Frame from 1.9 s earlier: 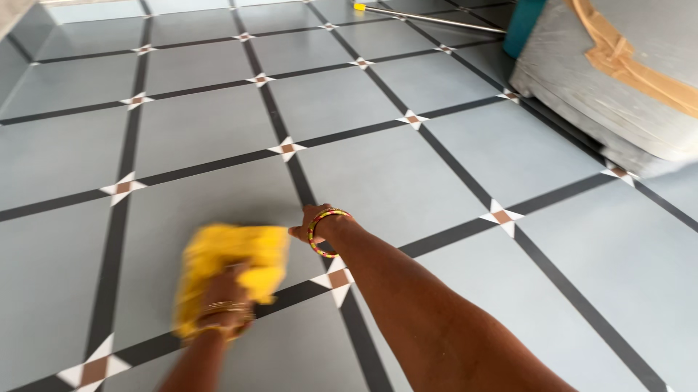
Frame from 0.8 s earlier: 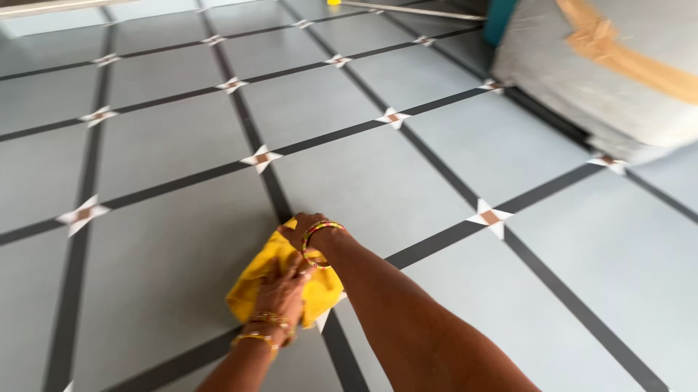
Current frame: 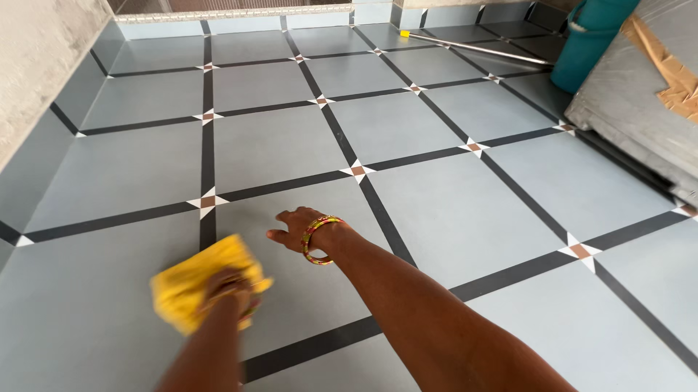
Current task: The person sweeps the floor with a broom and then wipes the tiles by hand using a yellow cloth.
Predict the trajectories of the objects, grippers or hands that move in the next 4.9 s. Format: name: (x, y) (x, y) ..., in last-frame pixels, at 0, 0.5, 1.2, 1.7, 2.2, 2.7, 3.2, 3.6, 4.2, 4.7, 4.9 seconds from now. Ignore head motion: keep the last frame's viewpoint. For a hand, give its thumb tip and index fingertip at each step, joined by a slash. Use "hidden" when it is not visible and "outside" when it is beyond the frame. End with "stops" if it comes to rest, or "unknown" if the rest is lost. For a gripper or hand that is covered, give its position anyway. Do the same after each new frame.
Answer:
yellow cloth: (209, 283) (329, 281) (259, 285) (141, 339) (146, 328) (234, 296) (243, 279) (116, 383) (72, 387) (198, 282) (158, 313)
left hand: (250, 288)/(255, 263) (286, 275)/(292, 258) (288, 290)/(290, 281) (152, 347)/(140, 314) (181, 340)/(155, 318) (159, 326)/(106, 303) outside outside outside outside outside
right hand: (268, 233)/(279, 218) (329, 234)/(344, 231) (241, 262)/(258, 246) (229, 267)/(251, 252) (150, 284)/(177, 264) (196, 340)/(204, 269) (224, 316)/(208, 289) outside outside (171, 306)/(168, 295) (148, 362)/(124, 334)

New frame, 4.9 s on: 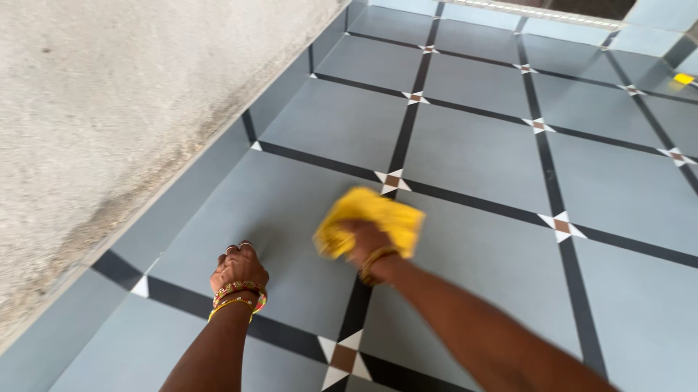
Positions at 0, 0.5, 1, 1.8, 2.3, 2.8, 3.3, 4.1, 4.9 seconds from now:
yellow cloth: (370, 224) (395, 207) (447, 208) (482, 199) (563, 215) (492, 198) (450, 204) (490, 215) (387, 187)
left hand: (251, 268)/(246, 253) (319, 249)/(314, 221) (380, 252)/(371, 222) (406, 240)/(388, 205) (445, 233)/(428, 197) (450, 232)/(437, 193) (380, 230)/(355, 197) (456, 222)/(441, 195) (293, 227)/(248, 215)
right hand: (353, 253)/(345, 227) (385, 219)/(373, 214) (424, 223)/(415, 205) (456, 210)/(450, 195) (552, 222)/(544, 205) (474, 215)/(480, 193) (454, 219)/(442, 197) (495, 237)/(481, 216) (384, 197)/(379, 184)

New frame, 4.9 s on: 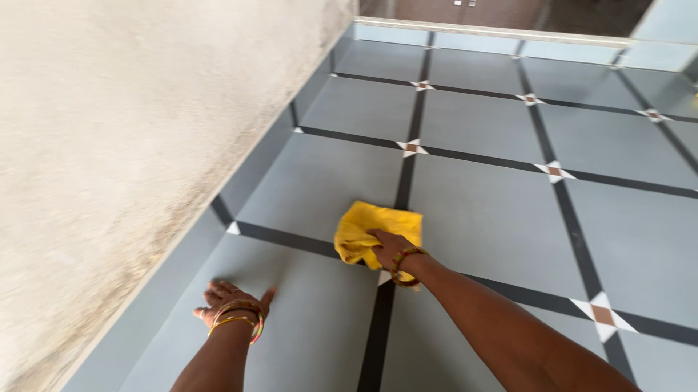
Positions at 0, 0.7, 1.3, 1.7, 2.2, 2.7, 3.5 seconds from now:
yellow cloth: (378, 234) (381, 222) (313, 244) (321, 231) (277, 249) (267, 259) (431, 214)
left hand: (274, 289)/(226, 277) (308, 277)/(263, 264) (306, 285)/(281, 251) (263, 313)/(217, 316) (267, 322)/(251, 283) (235, 322)/(217, 316) (315, 285)/(290, 258)
right hand: (375, 246)/(371, 231) (378, 233)/(379, 215) (321, 255)/(310, 236) (322, 236)/(317, 219) (290, 247)/(279, 225) (274, 262)/(261, 242) (411, 224)/(405, 213)

